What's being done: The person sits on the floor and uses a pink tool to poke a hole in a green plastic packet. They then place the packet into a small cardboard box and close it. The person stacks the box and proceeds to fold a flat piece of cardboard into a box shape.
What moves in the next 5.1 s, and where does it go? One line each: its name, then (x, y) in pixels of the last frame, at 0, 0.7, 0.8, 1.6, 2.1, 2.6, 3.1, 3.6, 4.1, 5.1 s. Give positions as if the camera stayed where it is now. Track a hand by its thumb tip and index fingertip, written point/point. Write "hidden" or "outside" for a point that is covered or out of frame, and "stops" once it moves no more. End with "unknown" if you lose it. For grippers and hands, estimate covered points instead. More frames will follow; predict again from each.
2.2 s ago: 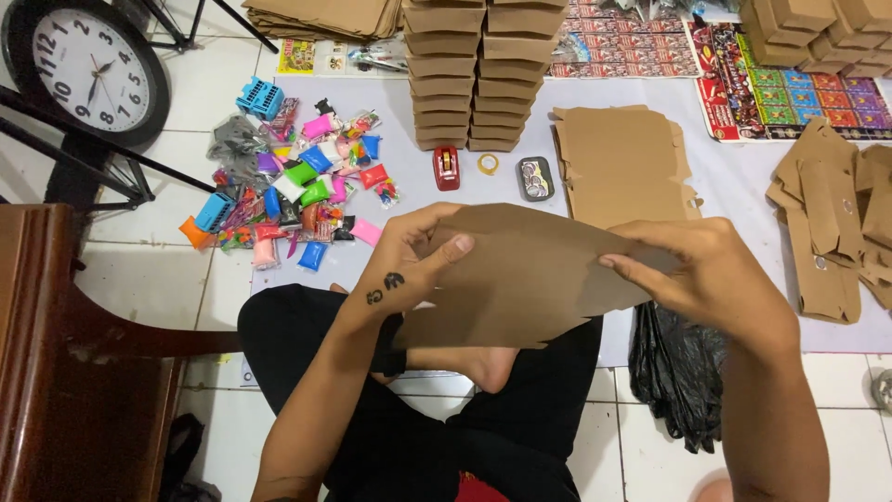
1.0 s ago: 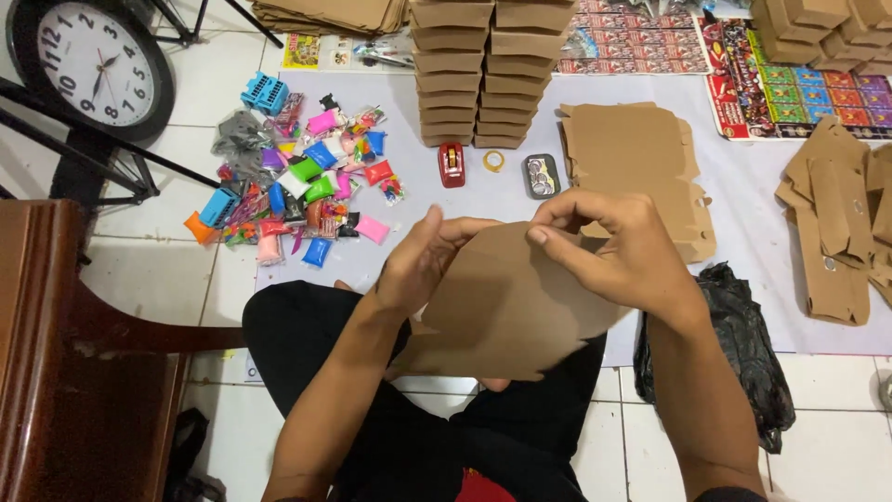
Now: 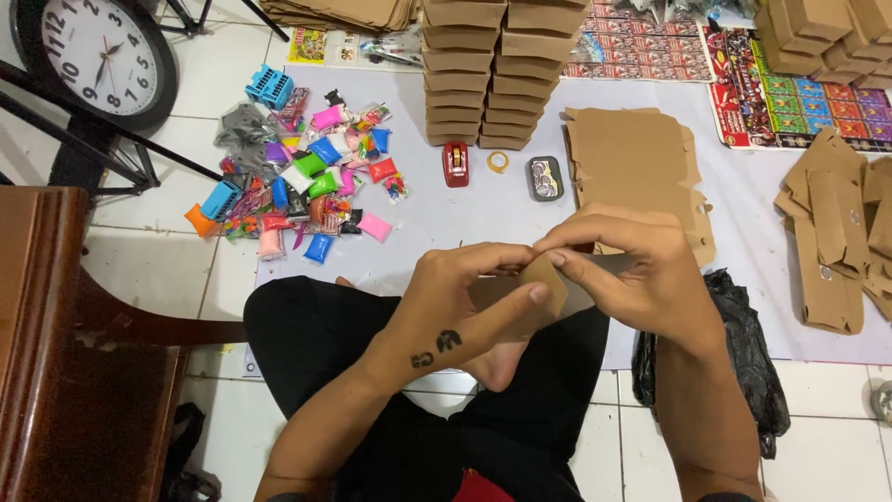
flat brown cardboard box blank: (541, 296) (532, 286) (526, 286) (570, 289) (560, 289) (546, 291) (546, 256) (580, 268) (580, 266) (592, 273)
left hand: (544, 297)/(544, 271) (552, 285)/(549, 268) (556, 286)/(545, 268) (558, 280)/(554, 274) (547, 253)/(556, 255) (534, 248)/(543, 244) (414, 219)/(422, 217) (460, 220)/(443, 169) (450, 219)/(448, 173) (573, 272)/(591, 222)
right hand: (550, 252)/(542, 256) (578, 274)/(574, 260) (586, 264)/(586, 252) (593, 261)/(585, 233) (574, 230)/(571, 231) (553, 218)/(546, 226) (687, 255)/(690, 206) (708, 217)/(710, 242) (721, 216)/(727, 252) (619, 254)/(622, 242)

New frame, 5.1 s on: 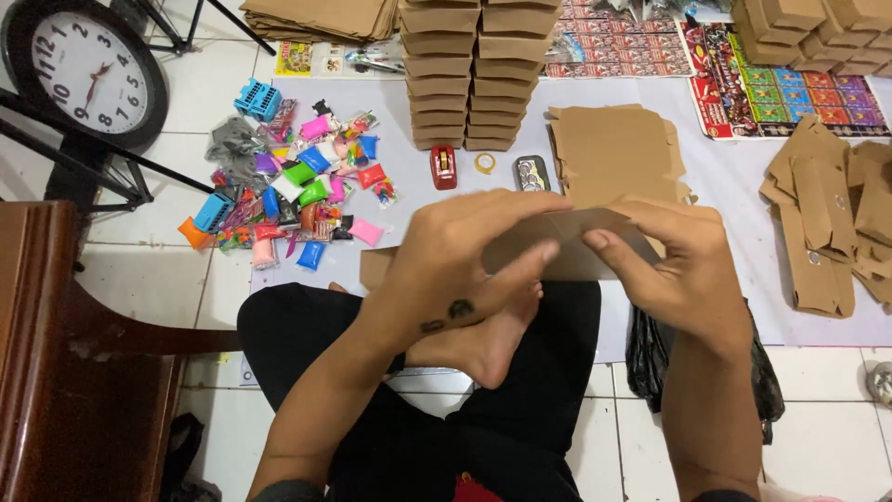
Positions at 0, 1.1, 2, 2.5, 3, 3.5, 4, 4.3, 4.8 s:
flat brown cardboard box blank: (564, 258) (524, 266) (536, 295) (531, 298) (526, 292) (527, 295) (525, 295) (521, 299) (516, 295)
left hand: (544, 256)/(556, 207) (511, 215)/(514, 207) (514, 258)/(534, 243) (516, 263)/(524, 248) (509, 258)/(515, 243) (508, 255)/(516, 239) (512, 267)/(515, 257) (508, 262)/(513, 250) (505, 248)/(513, 238)
right hand: (593, 240)/(595, 227) (534, 229)/(547, 205) (545, 280)/(541, 248) (544, 280)/(538, 249) (543, 284)/(541, 255) (544, 277)/(538, 259) (537, 282)/(527, 264) (530, 279)/(530, 261) (534, 274)/(535, 262)

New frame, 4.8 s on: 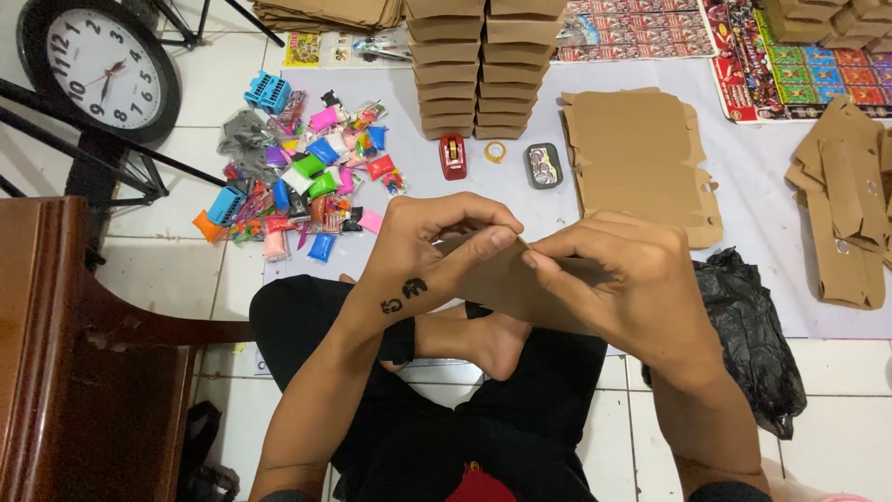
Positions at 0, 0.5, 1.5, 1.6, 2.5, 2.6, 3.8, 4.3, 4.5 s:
flat brown cardboard box blank: (519, 290) (521, 292) (523, 292) (524, 292) (490, 238) (497, 239) (517, 254) (518, 256) (517, 245)
left hand: (506, 242)/(515, 232) (514, 228)/(517, 227) (518, 225)/(525, 223) (518, 221)/(529, 225) (370, 258)/(328, 146) (401, 261)/(374, 171) (412, 239)/(416, 234) (416, 221)/(394, 232) (424, 211)/(413, 214)
right hand: (537, 269)/(538, 257) (545, 260)/(538, 244) (541, 248)/(536, 245) (542, 242)/(536, 256) (636, 188)/(633, 204) (631, 182)/(628, 201) (621, 208)/(638, 206) (635, 209)/(647, 203) (621, 198)/(637, 203)

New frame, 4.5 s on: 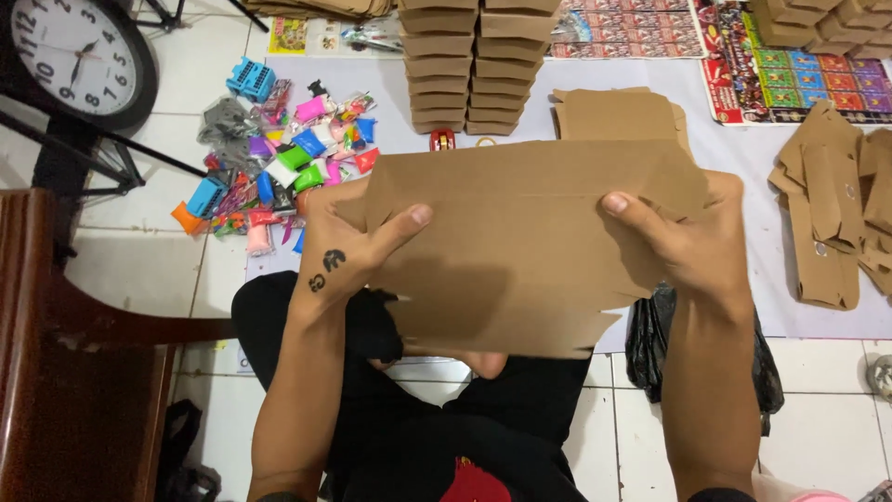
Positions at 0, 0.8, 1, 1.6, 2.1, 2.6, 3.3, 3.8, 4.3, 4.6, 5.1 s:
flat brown cardboard box blank: (513, 248) (511, 283) (509, 287) (508, 268) (491, 263) (471, 235) (450, 237) (465, 254) (477, 252) (471, 261) (484, 251)
left hand: (419, 212)/(407, 214) (414, 210)/(406, 212) (411, 211)/(417, 197) (389, 205)/(405, 206) (415, 259)/(435, 205) (436, 198)/(431, 209) (446, 172)/(453, 175) (440, 236)/(450, 235) (470, 235)/(459, 218) (436, 233)/(424, 216) (424, 227)/(411, 210)
right hand: (618, 203)/(633, 208) (636, 211)/(637, 194) (638, 212)/(643, 189) (653, 202)/(640, 179) (558, 217)/(560, 209) (560, 203)/(537, 205) (577, 190)/(523, 151) (510, 237)/(527, 228) (518, 273)/(523, 254) (592, 299)/(579, 267) (594, 276)/(600, 258)

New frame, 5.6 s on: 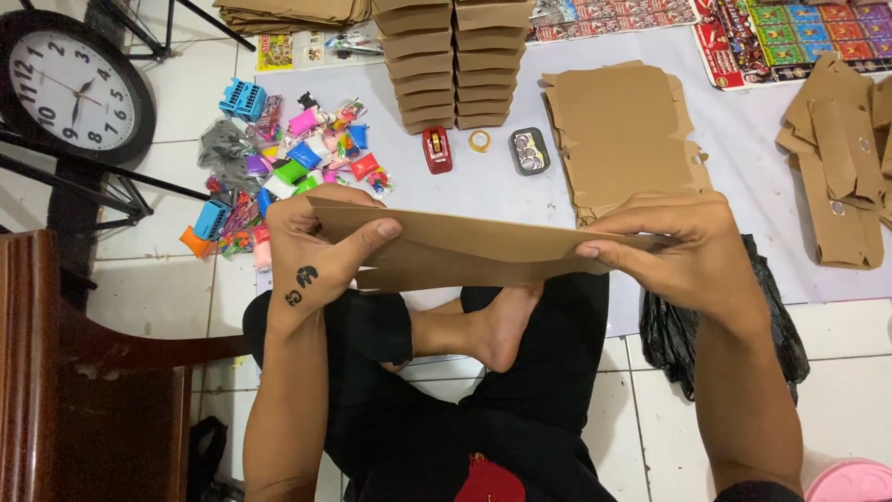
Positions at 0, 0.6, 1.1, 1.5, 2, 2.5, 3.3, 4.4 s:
flat brown cardboard box blank: (467, 251) (548, 258) (524, 260) (504, 270) (481, 275) (508, 286) (511, 289) (486, 276)
left hand: (392, 229)/(376, 209) (536, 258)/(528, 213) (451, 225)/(443, 218) (451, 245)/(450, 239) (413, 251)/(409, 242) (496, 268)/(478, 263) (398, 256)/(412, 219) (432, 233)/(452, 213)
right hand: (587, 255)/(589, 237) (576, 258)/(571, 242) (625, 248)/(625, 232) (584, 263)/(583, 244) (564, 252)/(571, 244) (554, 270)/(553, 266) (628, 250)/(618, 243) (551, 227)/(540, 234)

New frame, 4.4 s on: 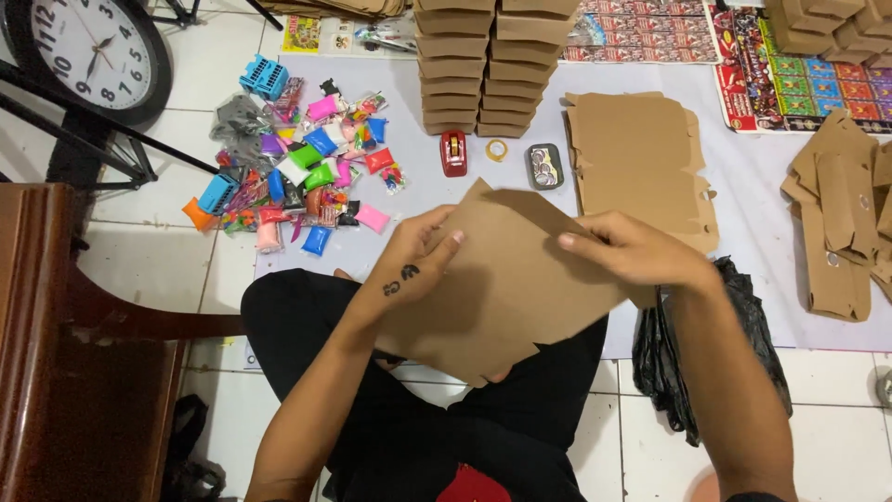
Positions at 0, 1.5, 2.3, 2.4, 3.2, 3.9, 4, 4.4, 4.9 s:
flat brown cardboard box blank: (505, 283) (513, 287) (520, 263) (518, 265) (525, 278) (538, 271) (544, 266) (547, 271) (543, 252)
left hand: (459, 234)/(481, 216) (473, 242)/(498, 230) (504, 276)/(511, 242) (509, 288)/(511, 252) (485, 280)/(490, 267) (501, 272)/(509, 255) (514, 273)/(519, 261) (525, 259)/(512, 253) (514, 249)/(517, 234)
right hand: (574, 242)/(560, 248) (547, 217)/(538, 218) (564, 243)/(559, 225) (565, 246)/(562, 228) (586, 262)/(593, 240) (598, 256)/(608, 251) (601, 257)/(608, 251) (612, 258)/(613, 236) (620, 257)/(633, 240)

